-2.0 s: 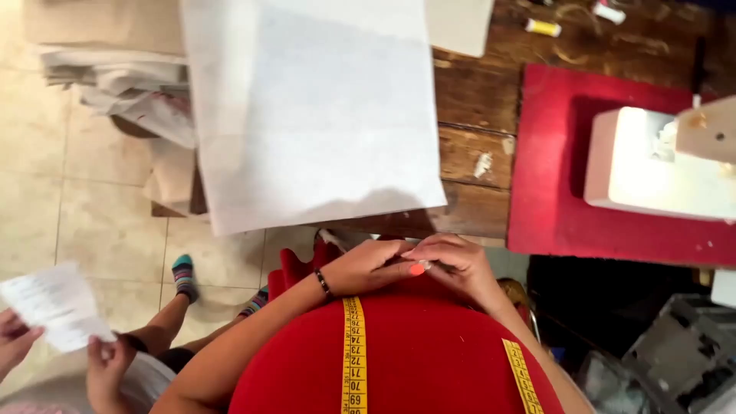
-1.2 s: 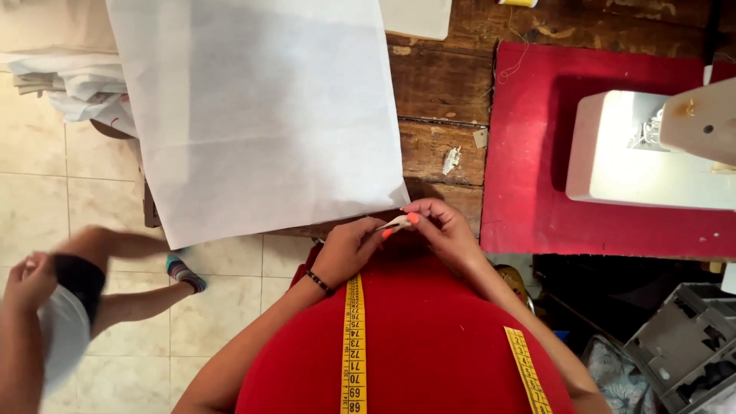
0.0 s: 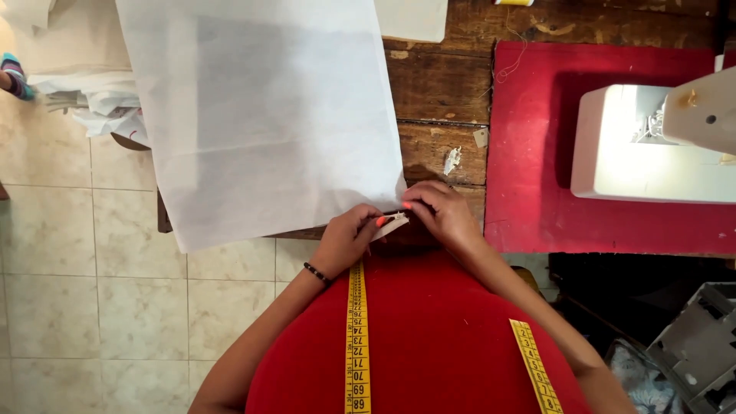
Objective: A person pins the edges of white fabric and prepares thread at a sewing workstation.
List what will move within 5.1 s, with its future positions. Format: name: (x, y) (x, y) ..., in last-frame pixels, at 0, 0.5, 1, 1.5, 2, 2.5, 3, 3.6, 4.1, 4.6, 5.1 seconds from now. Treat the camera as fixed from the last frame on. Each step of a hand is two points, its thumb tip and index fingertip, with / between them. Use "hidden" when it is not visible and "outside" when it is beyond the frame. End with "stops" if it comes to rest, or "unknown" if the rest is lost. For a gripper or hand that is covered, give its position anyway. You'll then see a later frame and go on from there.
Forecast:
left hand: (380, 219)/(384, 216) (382, 225)/(381, 225) (387, 223)/(381, 221) (388, 217)/(384, 214) (380, 210)/(377, 205) (376, 205)/(374, 204) (384, 214)/(380, 214) (385, 214)/(379, 212) (385, 207)/(378, 206) (387, 215)/(384, 212) (385, 221)/(378, 219)
right hand: (407, 203)/(403, 199) (405, 200)/(405, 196) (398, 218)/(395, 200) (399, 205)/(400, 203) (400, 205)/(399, 201) (401, 208)/(399, 202) (402, 207)/(398, 202) (403, 202)/(400, 201) (403, 203)/(401, 200) (403, 212)/(406, 210) (415, 221)/(405, 209)

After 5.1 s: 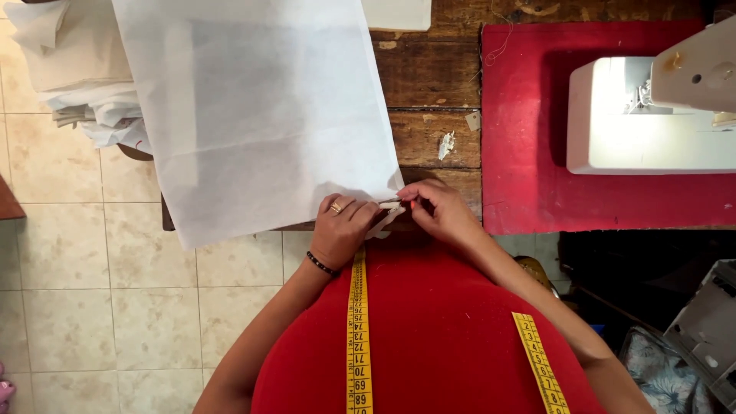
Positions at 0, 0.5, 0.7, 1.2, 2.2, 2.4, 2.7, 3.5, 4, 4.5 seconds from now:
narrow cream zipper strip: (388, 216) (385, 214) (389, 216) (385, 210) (374, 201) (373, 201) (372, 203) (323, 223) (381, 212) hidden
left hand: (382, 208)/(375, 205) (376, 206)/(372, 203) (382, 208)/(376, 203) (378, 199)/(374, 196) (372, 186)/(372, 185) (371, 186)/(371, 185) (371, 187)/(372, 184) (308, 214)/(312, 211) (377, 214)/(373, 202) (380, 233)/(385, 225)
right hand: (412, 206)/(401, 195) (400, 198)/(396, 188) (400, 197)/(397, 190) (401, 194)/(401, 189) (396, 196)/(395, 179) (396, 191)/(396, 177) (395, 193)/(398, 179) (397, 196)/(397, 189) (402, 197)/(404, 187) (380, 220)/(375, 217)

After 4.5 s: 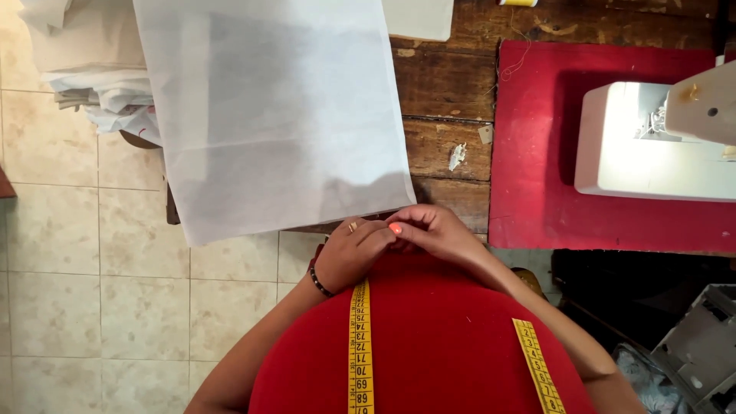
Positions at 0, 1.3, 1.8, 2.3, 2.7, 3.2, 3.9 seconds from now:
large white fabric piece: (279, 115) (281, 118) (282, 120) (282, 123) (283, 124) (283, 131) (282, 125)
narrow cream zipper strip: hidden (391, 223) (398, 221) (398, 221) (406, 224) (403, 230) (394, 213)
left hand: (392, 241)/(397, 232) (370, 220)/(367, 214) (393, 219)/(392, 212) (392, 215)/(386, 214) (398, 221)/(394, 221) (395, 226)/(392, 221) (396, 196)/(389, 198)
right hand: (392, 228)/(385, 223) (415, 209)/(411, 204) (415, 205)/(410, 200) (408, 203)/(410, 202) (416, 188)/(416, 187) (408, 208)/(409, 203) (409, 194)/(406, 194)

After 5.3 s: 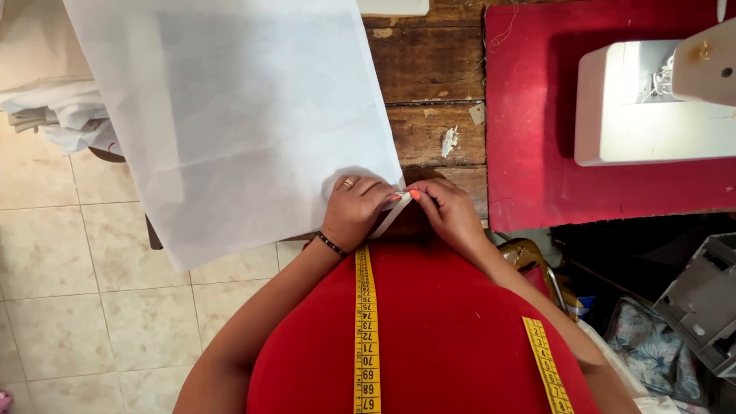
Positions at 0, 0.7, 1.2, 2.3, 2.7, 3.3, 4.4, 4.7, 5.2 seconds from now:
large white fabric piece: (247, 121) (244, 125) (241, 123) (239, 122) (227, 77) (230, 61) (241, 90) (247, 97) (259, 128)
narrow cream zipper strip: (392, 213) (390, 217) (390, 217) (389, 219) (390, 218) (410, 206) stops
sequined heart pincushion: hidden hidden hidden hidden hidden outside (464, 37) (459, 46) (459, 46)
right hand: (413, 192)/(409, 189) (407, 195)/(406, 191) (407, 195)/(407, 191) (402, 199)/(401, 193) (410, 193)/(409, 191) (490, 32)/(483, 29) (475, 70)/(482, 49) (475, 54)/(475, 47) (427, 194)/(427, 190)

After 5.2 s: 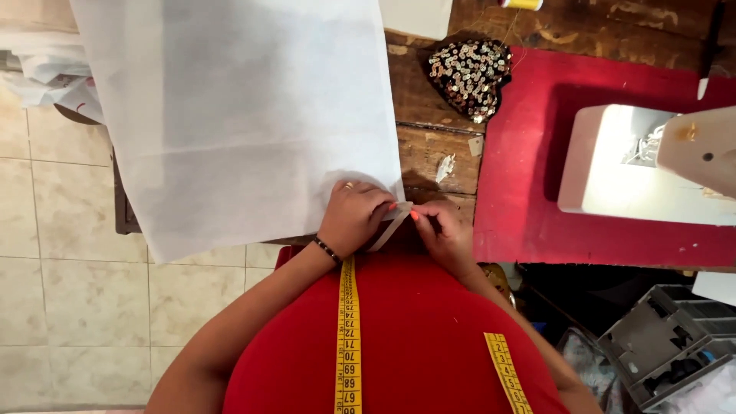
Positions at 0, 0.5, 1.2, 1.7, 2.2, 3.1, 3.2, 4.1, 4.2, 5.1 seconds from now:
left hand: (393, 203)/(392, 203) (393, 204)/(394, 205) (391, 205)/(393, 208) (392, 204)/(394, 203) (388, 206)/(392, 209) (392, 208)/(398, 210) (392, 208)/(398, 209) (358, 217)/(362, 212) (356, 222)/(356, 217) (352, 220)/(354, 217)
right hand: (415, 214)/(416, 210) (409, 212)/(412, 211) (406, 213)/(408, 211) (408, 211)/(410, 208) (405, 208)/(404, 205) (408, 210)/(407, 205) (409, 208)/(407, 200) (400, 212)/(401, 207) stops

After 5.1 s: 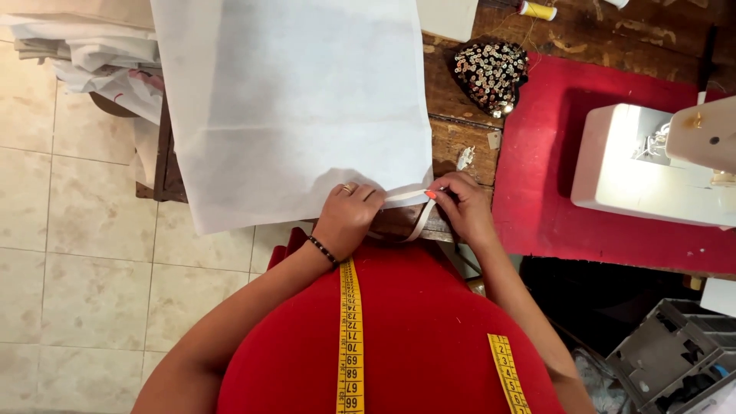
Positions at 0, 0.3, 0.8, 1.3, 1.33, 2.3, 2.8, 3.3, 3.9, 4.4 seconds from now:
large white fabric piece: (299, 109) (307, 105) (317, 121) (320, 115) (319, 112) (316, 99) (321, 108) stops
narrow cream zipper strip: (423, 215) (432, 209) (440, 213) (442, 213) (443, 212) (453, 202) (454, 205) (429, 240) (419, 184) (420, 185)
left hand: (379, 200)/(381, 197) (391, 192)/(389, 193) (394, 192)/(396, 192) (394, 193)/(395, 192) (396, 192)/(396, 191) (402, 188)/(404, 187) stops
right hand: (430, 193)/(429, 189) (442, 189)/(440, 184) (450, 189)/(451, 183) (453, 188)/(453, 182) (454, 187)/(454, 182) (496, 84)/(498, 77) (499, 129)/(498, 135) (423, 192)/(424, 191) (420, 195)/(424, 194) (421, 197)/(426, 200)

